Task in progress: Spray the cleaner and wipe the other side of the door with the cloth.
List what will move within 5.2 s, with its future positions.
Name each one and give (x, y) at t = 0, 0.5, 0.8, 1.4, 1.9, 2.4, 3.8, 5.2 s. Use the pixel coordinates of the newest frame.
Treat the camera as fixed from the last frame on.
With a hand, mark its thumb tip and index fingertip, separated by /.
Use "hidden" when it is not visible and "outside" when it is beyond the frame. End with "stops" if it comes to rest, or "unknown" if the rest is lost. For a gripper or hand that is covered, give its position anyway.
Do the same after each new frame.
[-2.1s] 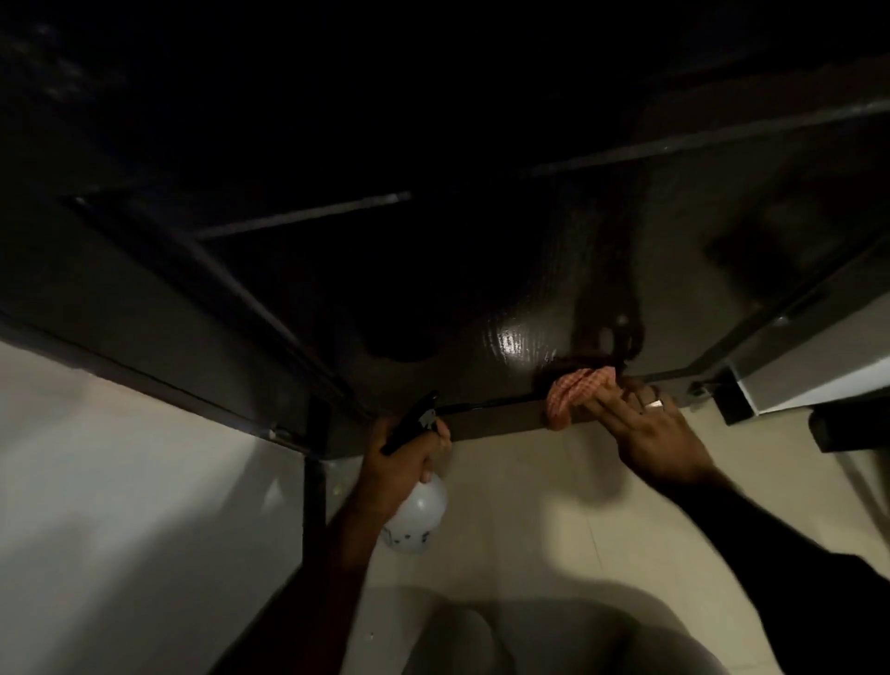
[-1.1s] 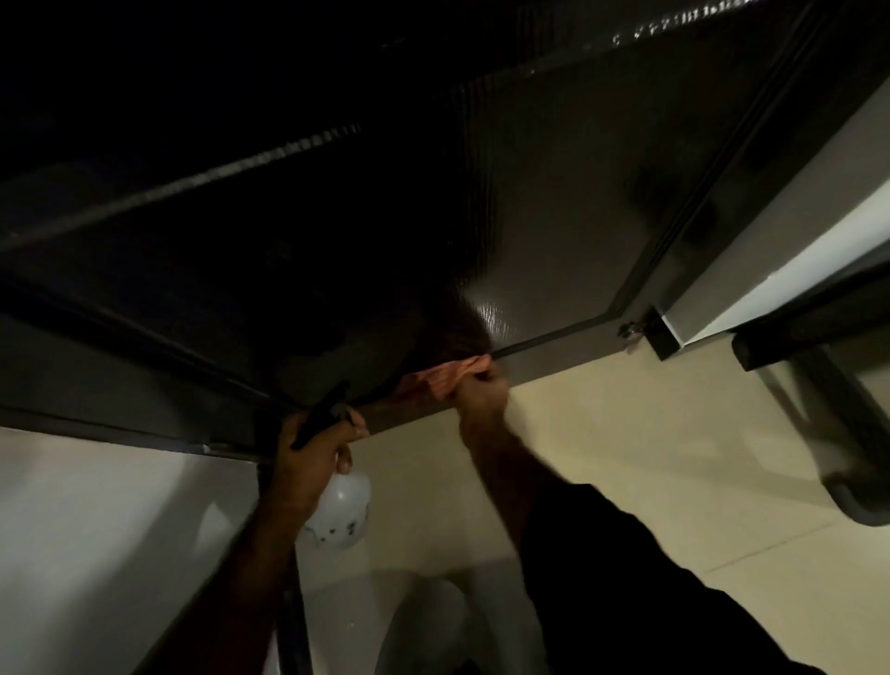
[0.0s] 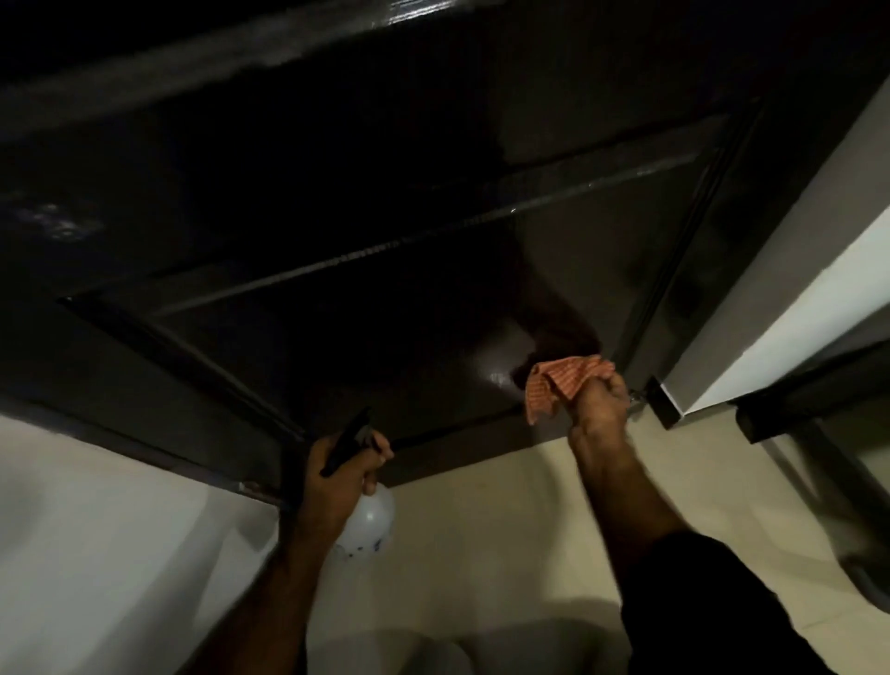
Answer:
white spray bottle with black trigger: (363, 507) (477, 553) (396, 506) (216, 432) (123, 502) (133, 341) hidden hidden
red checkered cloth: (562, 380) (574, 481) (517, 408) (346, 260) (173, 191) outside hidden hidden
left hand: (375, 454)/(382, 455) (492, 487)/(491, 477) (420, 436)/(422, 434) (185, 341)/(185, 358) (20, 395)/(44, 379) (3, 199)/(20, 177) unknown
right hand: (575, 372)/(580, 364) (584, 479)/(573, 447) (524, 370)/(516, 374) (372, 263)/(362, 222) (116, 244)/(5, 213) (165, 33)/outside unknown

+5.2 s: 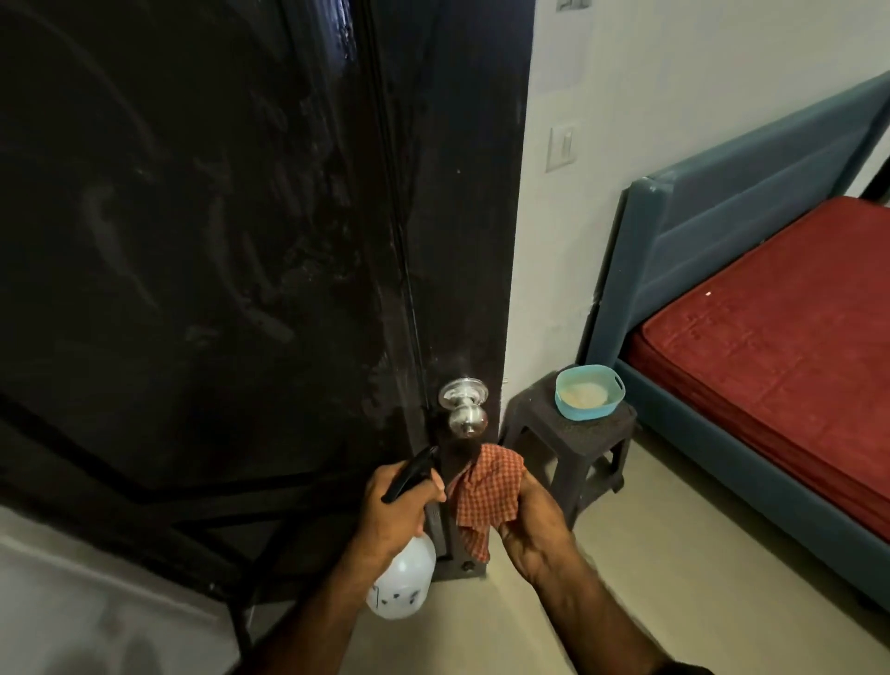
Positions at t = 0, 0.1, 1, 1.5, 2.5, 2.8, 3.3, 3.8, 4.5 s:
white spray bottle with black trigger: (403, 558) (415, 580) (390, 602) (335, 467) (281, 402) (255, 386) (235, 277) (228, 188) (112, 39)
red checkered cloth: (485, 491) (496, 513) (454, 472) (378, 272) (394, 302) (365, 270) (339, 119) (221, 27) outside
left hand: (440, 487)/(434, 486) (456, 509)/(455, 508) (435, 504)/(430, 507) (353, 373)/(357, 378) (319, 333)/(323, 340) (298, 312)/(298, 327) (240, 177)/(252, 193) (220, 76)/(236, 91) outside
right hand: (504, 475)/(490, 466) (516, 486)/(494, 488) (462, 452)/(447, 428) (386, 306)/(392, 266) (380, 345)/(397, 316) (363, 295)/(372, 265) (337, 177)/(337, 128) (287, 122)/(240, 39) outside

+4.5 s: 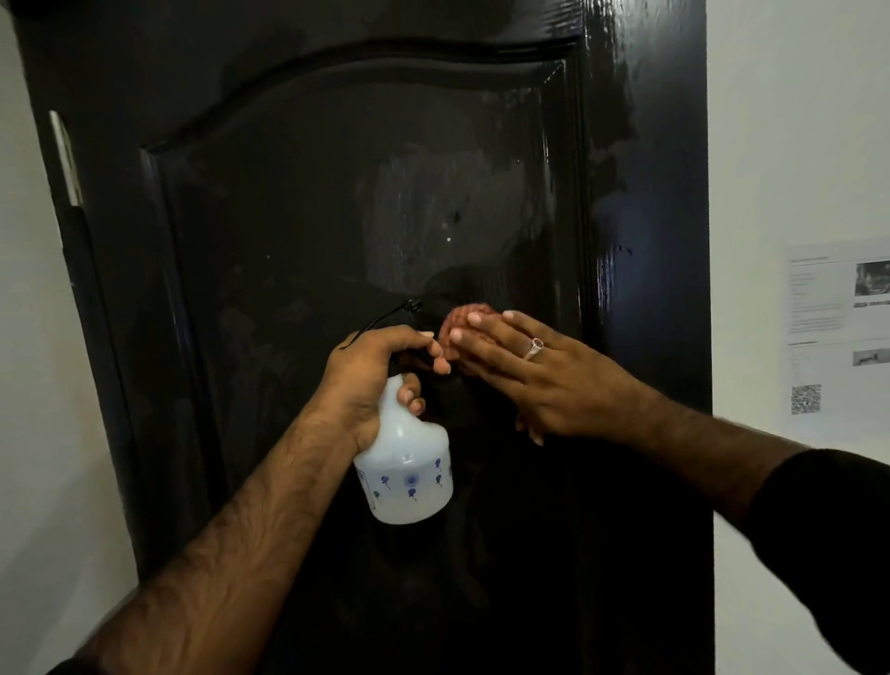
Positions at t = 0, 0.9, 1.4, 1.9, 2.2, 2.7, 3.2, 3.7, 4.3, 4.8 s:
white spray bottle with black trigger: (402, 443) (418, 379) (360, 379) (318, 380) (315, 381) (360, 354) (498, 364) (549, 426) (521, 401) (514, 222)
red checkered cloth: (466, 326) (461, 225) (409, 292) (390, 121) (373, 235) (455, 128) (555, 271) (628, 276) (572, 394) (565, 88)
left hand: (430, 341)/(437, 354) (435, 275)/(441, 287) (378, 272)/(382, 282) (338, 276)/(344, 286) (335, 276)/(343, 286) (384, 253)/(387, 264) (527, 278)/(529, 287) (574, 340)/(571, 348) (539, 315)/(544, 320) (554, 133)/(556, 134)
right hand: (513, 374)/(482, 312) (507, 295)/(460, 245) (459, 299)/(410, 265) (412, 201)/(386, 136) (418, 260)/(379, 213) (468, 209)/(446, 151) (607, 278)/(568, 250) (656, 334)/(632, 290) (608, 432)/(578, 395) (580, 146)/(585, 69)

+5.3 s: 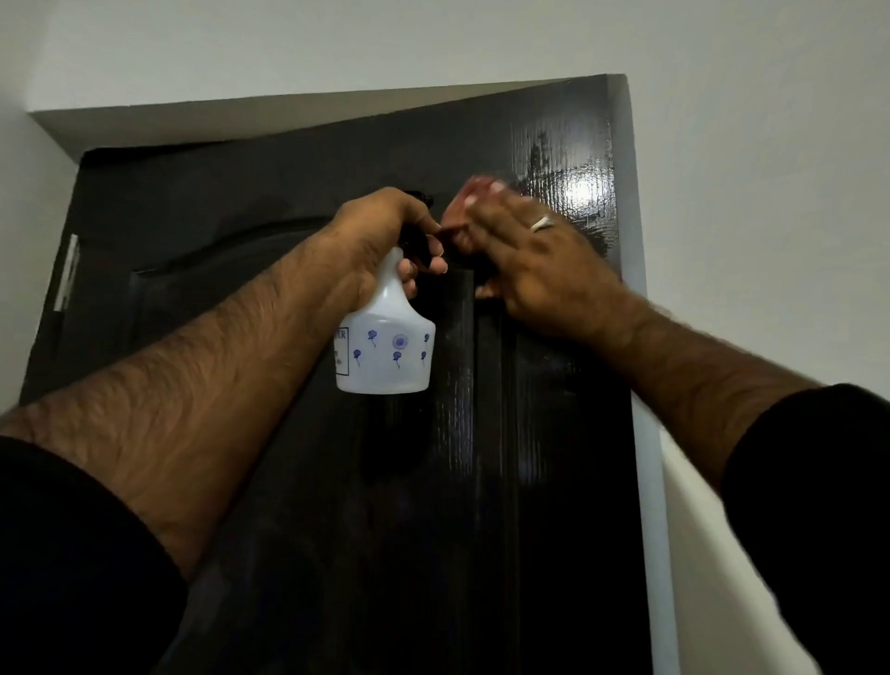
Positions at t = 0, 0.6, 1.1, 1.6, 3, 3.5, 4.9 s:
white spray bottle with black trigger: (385, 322) (259, 295) (166, 257) (76, 270) outside outside outside
red checkered cloth: (470, 209) (369, 152) (323, 114) (181, 183) (77, 210) (59, 199) (63, 304)
left hand: (431, 235)/(435, 242) (296, 218)/(304, 226) (190, 194)/(189, 195) (112, 211)/(118, 213) outside/(1, 261) outside/(4, 266) outside
right hand: (479, 278)/(473, 209) (370, 218)/(374, 160) (308, 161)/(324, 107) (199, 231)/(186, 191) (108, 251)/(82, 203) (74, 239)/(63, 178) (72, 387)/(46, 326)

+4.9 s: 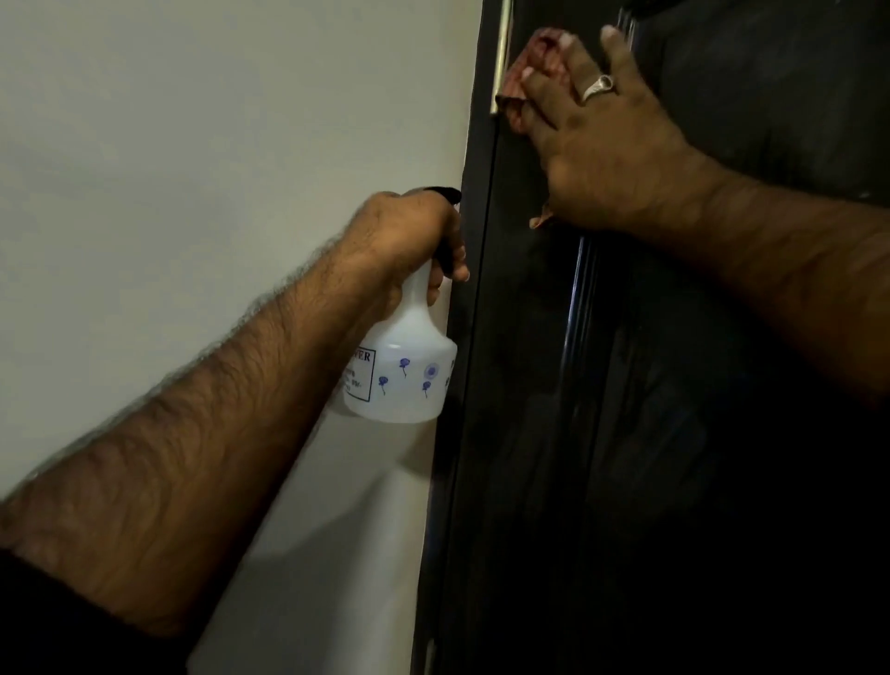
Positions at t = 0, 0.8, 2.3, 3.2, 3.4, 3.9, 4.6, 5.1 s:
white spray bottle with black trigger: (403, 341) (390, 596) outside hidden hidden hidden hidden hidden
red checkered cloth: (535, 81) (487, 330) outside hidden hidden hidden hidden hidden
dark wooden door with silver knob: (681, 445) (681, 445) (681, 445) (681, 445) (681, 445) outside hidden hidden
left hand: (447, 245)/(445, 244) (412, 498)/(421, 503) outside unknown
right hand: (532, 219)/(505, 127) (497, 447)/(479, 365) outside unknown

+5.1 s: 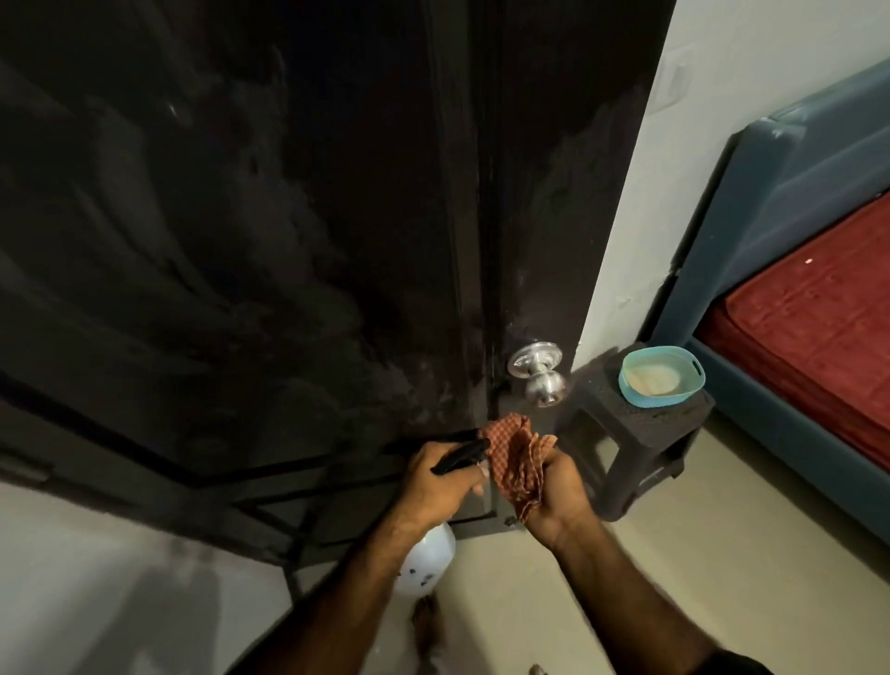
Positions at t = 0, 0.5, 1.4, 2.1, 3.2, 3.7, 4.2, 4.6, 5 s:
white spray bottle with black trigger: (427, 544) (409, 566) (380, 543) (410, 546) (426, 439) (438, 436) (488, 409) (468, 434) (499, 486)
red checkered cloth: (517, 458) (479, 398) (482, 405) (493, 467) (559, 399) (571, 404) (589, 393) (581, 390) (567, 368)
left hand: (484, 471)/(480, 488) (442, 482)/(436, 477) (418, 465)/(421, 466) (477, 477)/(475, 491) (493, 394)/(485, 399) (504, 391)/(490, 401) (514, 407)/(496, 400) (533, 417)/(522, 409) (526, 414)/(526, 407)
right hand: (520, 445)/(494, 433) (480, 409)/(490, 392) (471, 417)/(483, 398) (511, 434)/(480, 430) (580, 372)/(568, 367) (598, 382)/(579, 370) (622, 373)/(593, 361) (609, 366)/(573, 360) (596, 339)/(568, 346)

